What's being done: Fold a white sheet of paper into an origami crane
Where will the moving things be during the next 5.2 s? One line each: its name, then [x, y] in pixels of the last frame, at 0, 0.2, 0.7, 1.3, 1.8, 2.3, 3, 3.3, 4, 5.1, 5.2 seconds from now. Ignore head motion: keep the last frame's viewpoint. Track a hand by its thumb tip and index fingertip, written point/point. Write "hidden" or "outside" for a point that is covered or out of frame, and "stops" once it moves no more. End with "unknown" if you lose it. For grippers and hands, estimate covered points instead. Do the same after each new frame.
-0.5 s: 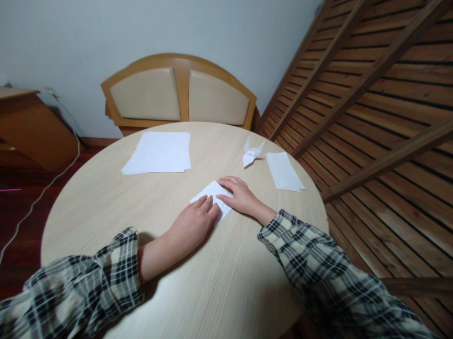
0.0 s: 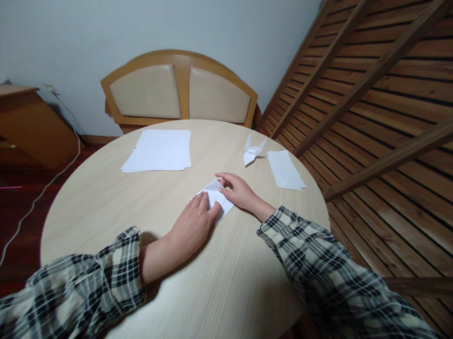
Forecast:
left hand: [209, 212]/[216, 208] [213, 212]/[215, 209] [213, 212]/[218, 203] [214, 213]/[216, 201] [210, 205]/[209, 197] [210, 205]/[214, 195] [209, 206]/[214, 195] [210, 208]/[216, 198] [210, 207]/[216, 198] [208, 188]/[206, 191] [207, 185]/[205, 189]
right hand: [220, 189]/[214, 179] [221, 189]/[217, 190] [221, 195]/[215, 197] [218, 199]/[213, 200] [219, 201]/[212, 200] [222, 201]/[213, 198] [216, 214]/[211, 196] [221, 204]/[216, 199] [221, 196]/[221, 200] [222, 189]/[219, 192] [221, 187]/[220, 190]

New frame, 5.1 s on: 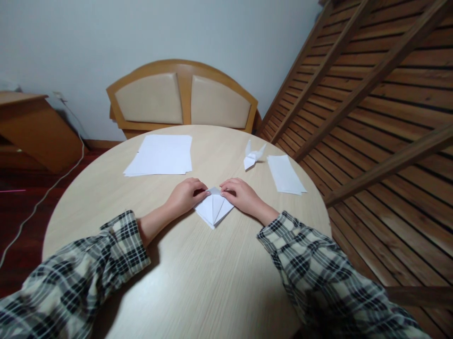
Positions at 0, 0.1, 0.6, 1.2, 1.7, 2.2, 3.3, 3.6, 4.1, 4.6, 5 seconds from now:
left hand: [208, 192]/[206, 195] [208, 189]/[205, 193] [208, 188]/[201, 196] [212, 189]/[205, 198] [213, 193]/[210, 198] [212, 198]/[213, 199] [205, 190]/[209, 177] [202, 191]/[211, 183] [201, 203]/[219, 200] [199, 204]/[208, 205] [193, 205]/[199, 212]
right hand: [222, 193]/[219, 195] [221, 191]/[220, 194] [223, 184]/[224, 189] [223, 183]/[230, 193] [220, 185]/[226, 195] [217, 189]/[226, 199] [225, 195]/[216, 191] [227, 201]/[222, 197] [231, 201]/[229, 200] [231, 201]/[228, 202] [236, 198]/[231, 202]

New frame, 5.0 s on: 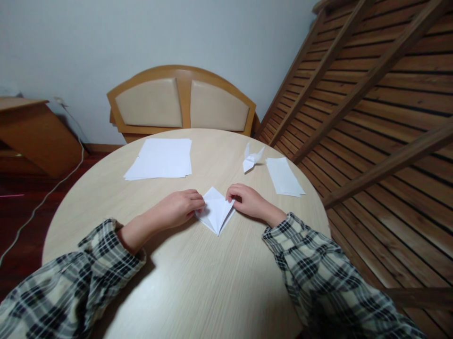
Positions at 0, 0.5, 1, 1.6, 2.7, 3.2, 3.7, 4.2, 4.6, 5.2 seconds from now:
left hand: [192, 208]/[198, 215] [204, 222]/[204, 219] [204, 222]/[203, 214] [205, 217]/[205, 214] [199, 200]/[200, 202] [199, 197]/[201, 199] [201, 193]/[200, 195] [203, 194]/[198, 200] [202, 192]/[197, 199] [207, 190]/[206, 196]
right hand: [235, 201]/[230, 204] [234, 201]/[229, 209] [234, 202]/[230, 209] [234, 202]/[230, 209] [223, 215]/[221, 203] [221, 200]/[224, 203] [221, 195]/[222, 201] [220, 196]/[219, 199] [216, 194]/[216, 196] [214, 188]/[211, 191]

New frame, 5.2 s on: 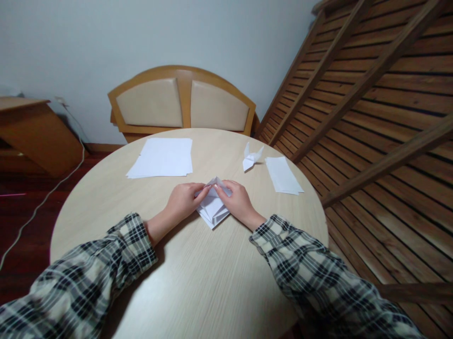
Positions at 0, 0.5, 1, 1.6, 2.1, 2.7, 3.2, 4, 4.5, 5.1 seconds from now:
left hand: [208, 188]/[207, 194] [208, 190]/[207, 195] [207, 192]/[207, 197] [207, 193]/[210, 195] [199, 182]/[207, 187] [201, 189]/[204, 197] [199, 197]/[201, 202] [200, 192]/[198, 198] [202, 190]/[198, 199] [197, 183]/[202, 187]
right hand: [214, 186]/[212, 189] [215, 185]/[213, 185] [216, 182]/[214, 184] [219, 179]/[216, 187] [223, 179]/[219, 185] [224, 178]/[220, 184] [220, 181]/[216, 183] [217, 183]/[212, 184] [218, 187]/[214, 182] [220, 186]/[216, 182]

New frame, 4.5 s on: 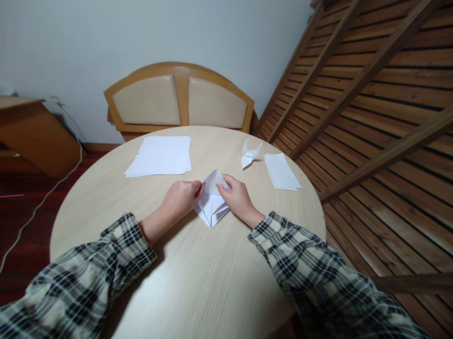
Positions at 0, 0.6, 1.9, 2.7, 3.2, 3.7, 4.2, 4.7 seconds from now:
left hand: [201, 188]/[198, 196] [195, 180]/[201, 185] [194, 193]/[196, 198] [191, 185]/[191, 190] [192, 194]/[194, 194] [196, 196]/[193, 202] [201, 194]/[194, 201] [205, 197]/[193, 200]

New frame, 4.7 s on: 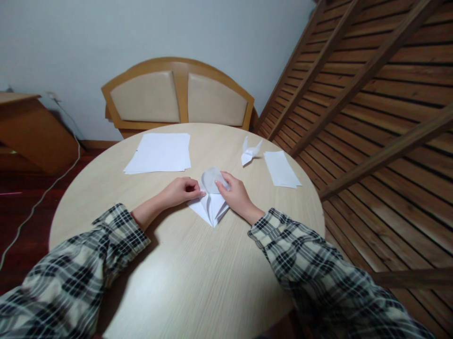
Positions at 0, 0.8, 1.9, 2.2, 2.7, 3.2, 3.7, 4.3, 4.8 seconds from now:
left hand: [205, 194]/[193, 197] [206, 194]/[198, 192] [206, 193]/[198, 193] [206, 193]/[200, 193] [202, 190]/[200, 188] stops
right hand: [216, 182]/[212, 175] [216, 181]/[211, 175] [216, 186]/[213, 171] [224, 189]/[215, 185] [220, 205]/[210, 208] [218, 210]/[207, 210] [222, 212]/[210, 215] [223, 215]/[211, 220] [220, 216]/[203, 208]

